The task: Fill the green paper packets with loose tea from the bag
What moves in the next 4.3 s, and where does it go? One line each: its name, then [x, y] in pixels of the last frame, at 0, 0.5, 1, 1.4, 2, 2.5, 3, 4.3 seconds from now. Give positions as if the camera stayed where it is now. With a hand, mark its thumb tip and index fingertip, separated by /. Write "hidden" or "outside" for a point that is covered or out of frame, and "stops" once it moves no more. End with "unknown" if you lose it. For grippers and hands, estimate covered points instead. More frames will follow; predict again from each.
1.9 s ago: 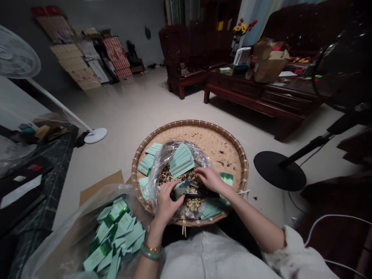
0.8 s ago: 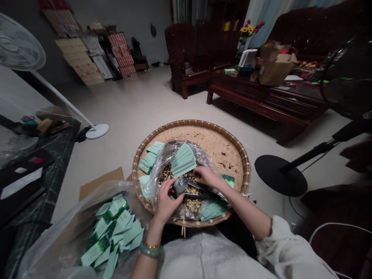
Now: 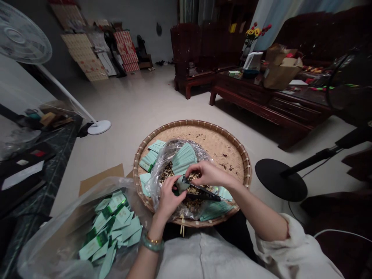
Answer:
left hand: [183, 190]/[182, 177] [183, 191]/[182, 177] [182, 190]/[181, 177] [180, 190]/[180, 178] [181, 190]/[180, 177] [181, 190]/[180, 177] [181, 190]/[180, 177] [181, 192]/[179, 186]
right hand: [194, 181]/[186, 179] [192, 182]/[184, 178] [193, 172]/[190, 171] [200, 178]/[196, 177] [201, 174]/[196, 173] [193, 173]/[190, 174] [185, 187]/[183, 188] [194, 189]/[190, 188]

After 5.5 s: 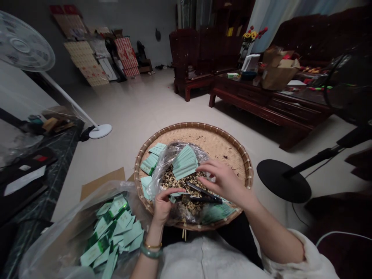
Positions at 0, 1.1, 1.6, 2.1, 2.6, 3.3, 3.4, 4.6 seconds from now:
green paper tea packet: [176, 195] [184, 185] [180, 181] [183, 190] [183, 192] [186, 199] [185, 196] [182, 198]
black corded heat-sealing tongs: [205, 196] [205, 196] [205, 196] [205, 196] [205, 196] [205, 196] [205, 196] [196, 185]
left hand: [181, 198]/[180, 190] [182, 191]/[181, 184] [177, 186]/[176, 181] [179, 186]/[181, 188] [178, 184]/[179, 185] [188, 190]/[190, 192] [189, 193]/[190, 193] [189, 195]/[187, 193]

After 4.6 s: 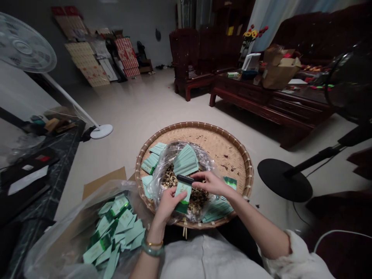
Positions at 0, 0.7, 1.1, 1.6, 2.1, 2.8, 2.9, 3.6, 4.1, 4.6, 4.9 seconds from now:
green paper tea packet: [183, 197] [182, 193] [184, 197] [183, 200] [180, 192] [185, 197] [186, 185] [100, 222] stops
green paper tea packet: hidden hidden hidden hidden hidden hidden hidden [185, 172] [184, 171] [189, 187] [189, 187]
black corded heat-sealing tongs: [196, 184] [203, 183] [198, 182] [197, 185] [203, 193] stops
left hand: [189, 194]/[188, 192] [185, 190]/[185, 193] [185, 188]/[186, 192] [182, 185]/[181, 189] [175, 184]/[175, 185] [176, 181]/[182, 182] [168, 180]/[177, 178] [174, 179]/[172, 173] [175, 178]/[172, 173] [185, 187]/[182, 175] [186, 186]/[181, 177]
right hand: [192, 185]/[188, 181] [196, 182]/[192, 180] [193, 184]/[191, 180] [193, 186]/[190, 182] [198, 191]/[195, 183] [191, 185]/[195, 187] [193, 178]/[197, 181] [194, 168]/[194, 162] [193, 169]/[193, 169] [201, 178]/[194, 179] [195, 175]/[191, 169]

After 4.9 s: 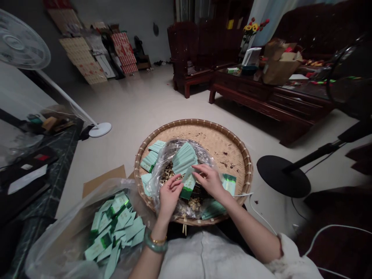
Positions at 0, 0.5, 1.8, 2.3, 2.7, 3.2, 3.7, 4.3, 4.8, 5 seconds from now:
green paper tea packet: [188, 184] [187, 185] [189, 185] [183, 184] [181, 183] stops
left hand: [184, 184]/[180, 175] [184, 184]/[179, 177] [187, 192]/[189, 177] [182, 189]/[182, 176] [180, 188]/[179, 175] [180, 187]/[178, 174] [180, 186]/[178, 174] [181, 186]/[176, 170] [178, 189]/[184, 172] [174, 183]/[183, 170]
right hand: [194, 173]/[190, 167] [193, 174]/[190, 171] [191, 185]/[187, 190] [204, 171]/[197, 171] [203, 181]/[189, 171] [199, 182]/[191, 176] [197, 175]/[195, 171] [195, 177]/[193, 168] [188, 180]/[186, 173] [190, 179]/[188, 171]

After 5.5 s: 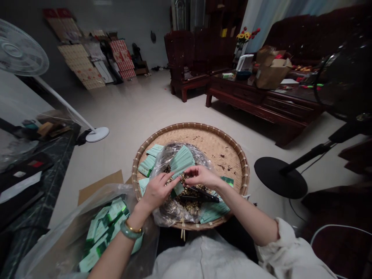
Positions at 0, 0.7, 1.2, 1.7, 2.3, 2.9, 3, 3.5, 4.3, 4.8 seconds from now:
left hand: [172, 184]/[181, 178] [178, 194]/[179, 198] [178, 189]/[179, 189] [176, 187]/[177, 188] [174, 183]/[177, 183] [171, 181]/[175, 181] [171, 182]/[175, 181] [172, 183]/[176, 183] stops
right hand: [185, 183]/[184, 176] [182, 186]/[181, 178] [182, 185]/[180, 178] [181, 183]/[180, 176] [185, 180]/[179, 176] [186, 171]/[177, 172] [192, 169]/[185, 170] [197, 181]/[194, 180] [191, 173]/[188, 173] [184, 174]/[180, 174]

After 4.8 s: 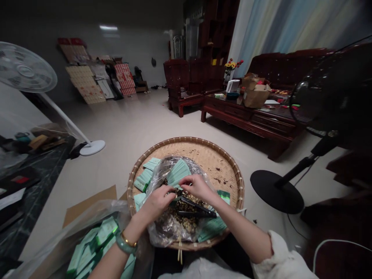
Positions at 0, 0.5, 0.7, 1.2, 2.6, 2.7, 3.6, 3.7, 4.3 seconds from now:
green paper tea packet: [176, 194] [176, 193] [176, 196] [177, 194] [178, 203] [178, 204] [177, 198] [173, 197] [169, 200]
black corded heat-sealing tongs: [198, 211] [198, 211] [198, 211] [198, 211] [198, 211] [198, 211] [198, 211] [198, 211] [197, 203]
left hand: [173, 197]/[175, 197] [173, 195]/[176, 195] [172, 195]/[176, 195] [172, 198]/[176, 197] [176, 193]/[177, 193] [177, 194]/[177, 194] [178, 203]/[177, 201] [175, 201]/[174, 199] [169, 200]/[168, 198]
right hand: [182, 186]/[177, 186] [178, 200]/[176, 196] [176, 195]/[176, 197] [183, 197]/[181, 189] [182, 194]/[181, 188] [181, 194]/[180, 189] [188, 180]/[186, 185] [188, 188]/[187, 188] [194, 208]/[190, 194]

